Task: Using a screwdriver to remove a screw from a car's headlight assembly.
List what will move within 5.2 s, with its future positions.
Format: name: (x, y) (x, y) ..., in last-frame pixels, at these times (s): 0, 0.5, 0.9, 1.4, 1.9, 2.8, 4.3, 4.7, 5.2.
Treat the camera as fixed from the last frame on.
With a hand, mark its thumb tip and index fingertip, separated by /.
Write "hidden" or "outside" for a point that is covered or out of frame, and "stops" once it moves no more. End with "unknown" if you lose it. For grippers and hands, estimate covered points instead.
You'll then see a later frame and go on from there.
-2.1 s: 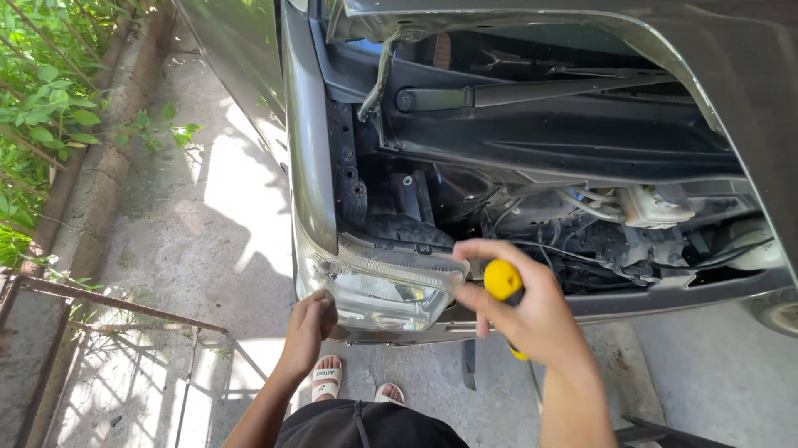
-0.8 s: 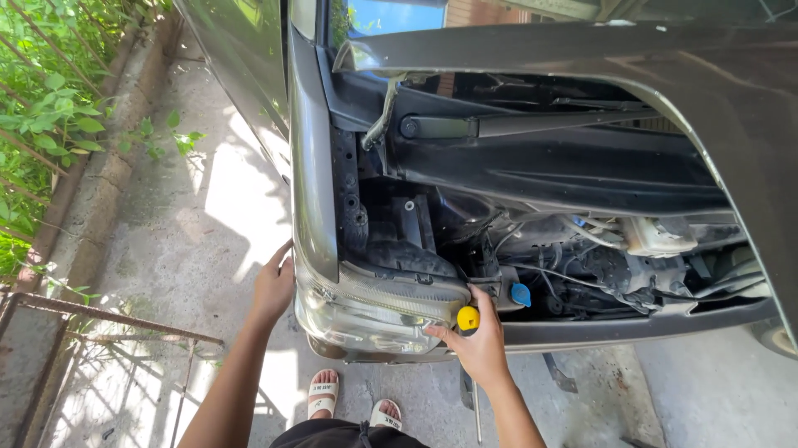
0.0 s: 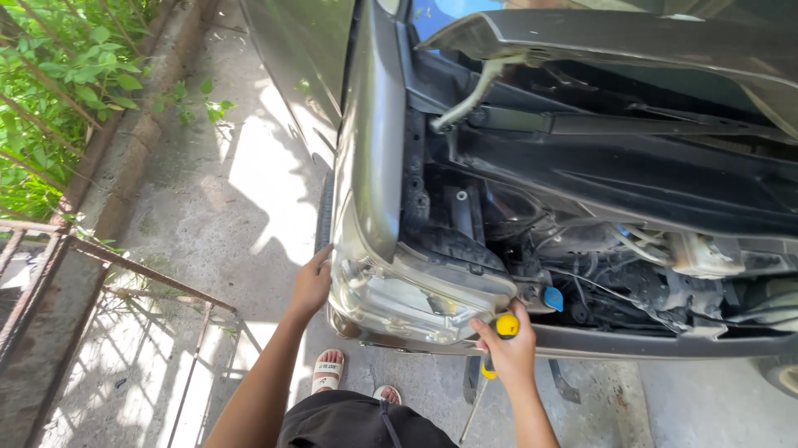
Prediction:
yellow and black screwdriver: (490, 367) (485, 372) (482, 371) (483, 373) (552, 379) (509, 370) (529, 359) (502, 332) (504, 337)
car headlight assembly: (411, 300) (403, 298) (396, 292) (405, 300) (419, 304) (405, 300) (416, 296) (413, 297) (416, 304)
left hand: (326, 262)/(332, 245) (317, 246)/(330, 229) (313, 256)/(330, 240) (323, 255)/(335, 244) (335, 268)/(334, 259) (330, 270)/(322, 265) (326, 264)/(321, 263) (326, 262)/(324, 263) (336, 256)/(337, 239)
right hand: (475, 321)/(496, 302) (472, 322)/(489, 305) (475, 322)/(493, 303) (474, 325)/(499, 302) (544, 319)/(548, 311) (496, 308)/(492, 320) (518, 301)/(525, 281) (464, 314)/(501, 275) (465, 316)/(502, 284)

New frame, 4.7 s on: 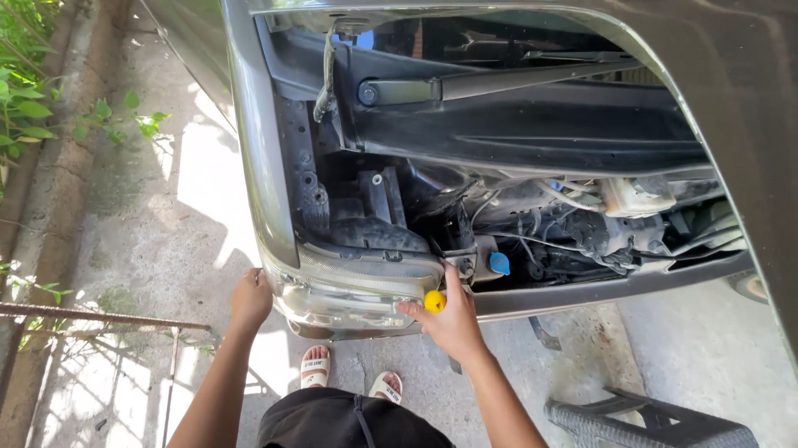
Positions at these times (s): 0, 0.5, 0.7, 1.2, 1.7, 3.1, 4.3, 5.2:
yellow and black screwdriver: (439, 319) (445, 322) (445, 320) (442, 316) (443, 320) (440, 342) (446, 317) (448, 333)
left hand: (261, 275)/(262, 275) (259, 270)/(261, 251) (256, 270)/(260, 249) (272, 319)/(280, 316) (274, 321)/(283, 320) (265, 289)/(267, 283) (253, 275)/(265, 247) (251, 269)/(259, 252)

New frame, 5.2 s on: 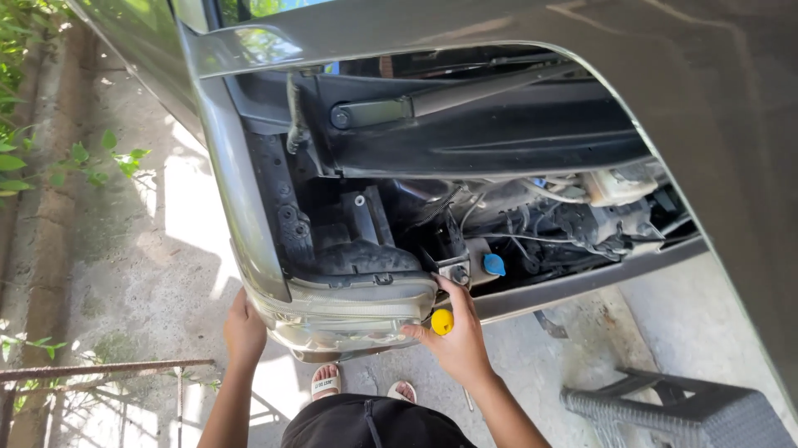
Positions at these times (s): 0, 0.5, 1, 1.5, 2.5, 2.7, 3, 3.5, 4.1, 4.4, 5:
yellow and black screwdriver: (449, 342) (448, 383) (458, 370) (440, 357) (472, 378) (475, 384) (472, 392) (437, 397) (391, 311) (379, 298) (374, 286)
left hand: (245, 300)/(252, 282) (260, 302)/(254, 290) (263, 301)/(258, 292) (265, 296)/(260, 290) (263, 332)/(258, 325) (252, 335)/(257, 320) (193, 319)/(212, 295) (331, 326)/(354, 298) (288, 314)/(294, 280) (308, 305)/(282, 272) (316, 287)/(278, 254)
right hand: (406, 327)/(438, 280) (411, 335)/(432, 316) (443, 299)/(438, 302) (447, 284)/(443, 305) (446, 323)/(443, 332) (450, 328)/(448, 339) (448, 333)/(455, 356) (402, 364)/(396, 353) (311, 249)/(320, 248) (291, 244)/(301, 243) (288, 230)/(300, 235)

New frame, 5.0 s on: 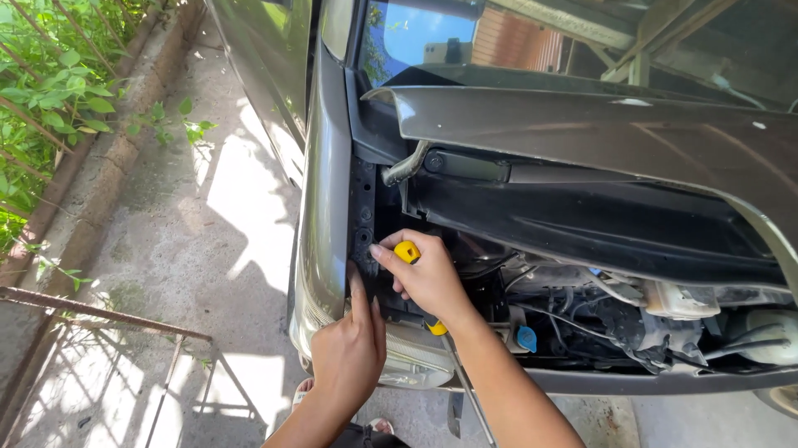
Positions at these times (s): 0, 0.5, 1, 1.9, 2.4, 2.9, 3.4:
yellow and black screwdriver: (436, 324) (438, 321) (427, 396) (455, 440) (442, 428) (444, 415) (443, 423)
small dark screw: hidden hidden hidden (423, 370) (420, 377) (415, 346) hidden
left hand: (376, 307)/(353, 266) (378, 307)/(354, 267) (369, 323)/(392, 326) (401, 363)/(438, 345) (412, 376)/(416, 347) (417, 351)/(417, 337) (384, 251)/(388, 240)
right hand: (372, 248)/(379, 255) (373, 251)/(379, 255) (386, 362)/(385, 349) (434, 372)/(423, 368) (429, 369)/(426, 373) (426, 345)/(427, 361) (421, 357)/(425, 372)

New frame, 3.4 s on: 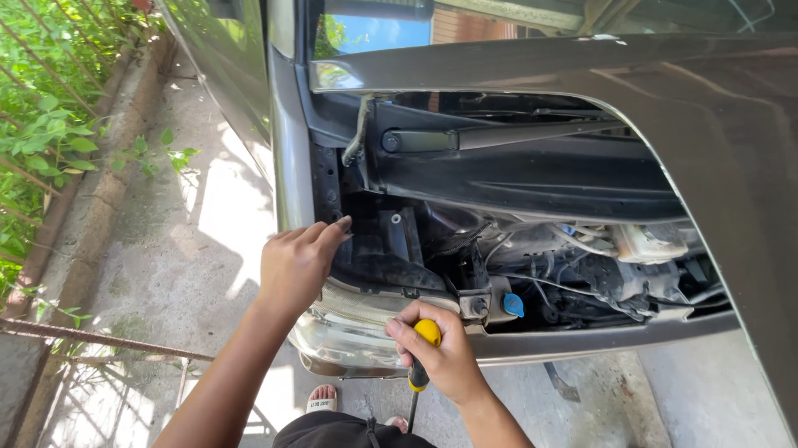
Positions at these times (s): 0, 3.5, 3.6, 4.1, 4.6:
yellow and black screwdriver: (416, 382) (436, 298) (430, 295) (430, 265) (436, 276)
right hand: (389, 325)/(396, 339) (573, 317)/(599, 328) (577, 330)/(593, 329) (625, 339)/(593, 354) (543, 334)/(555, 334)

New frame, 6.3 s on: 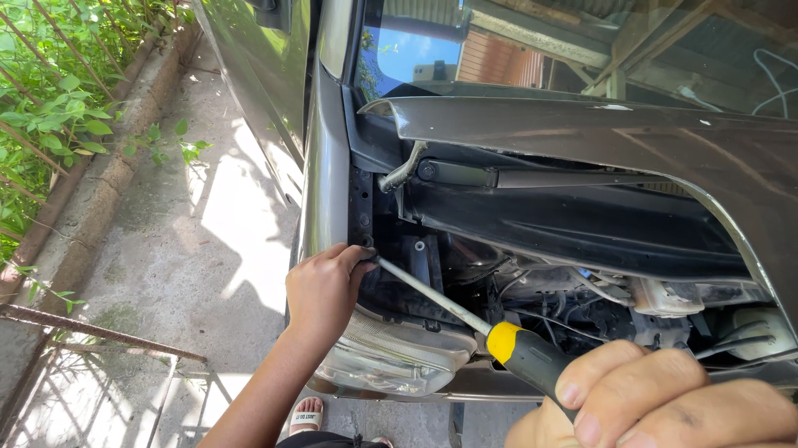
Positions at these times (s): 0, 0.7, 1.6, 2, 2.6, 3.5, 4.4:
yellow and black screwdriver: (504, 341) (510, 347) (510, 333) (474, 317) (498, 305) (484, 315) (482, 318)
right hand: (634, 433)/outside (708, 438)/outside (744, 438)/(721, 431) (671, 441)/(694, 371) (661, 331)/(548, 264) (547, 369)/(624, 324) (627, 374)/(550, 294)

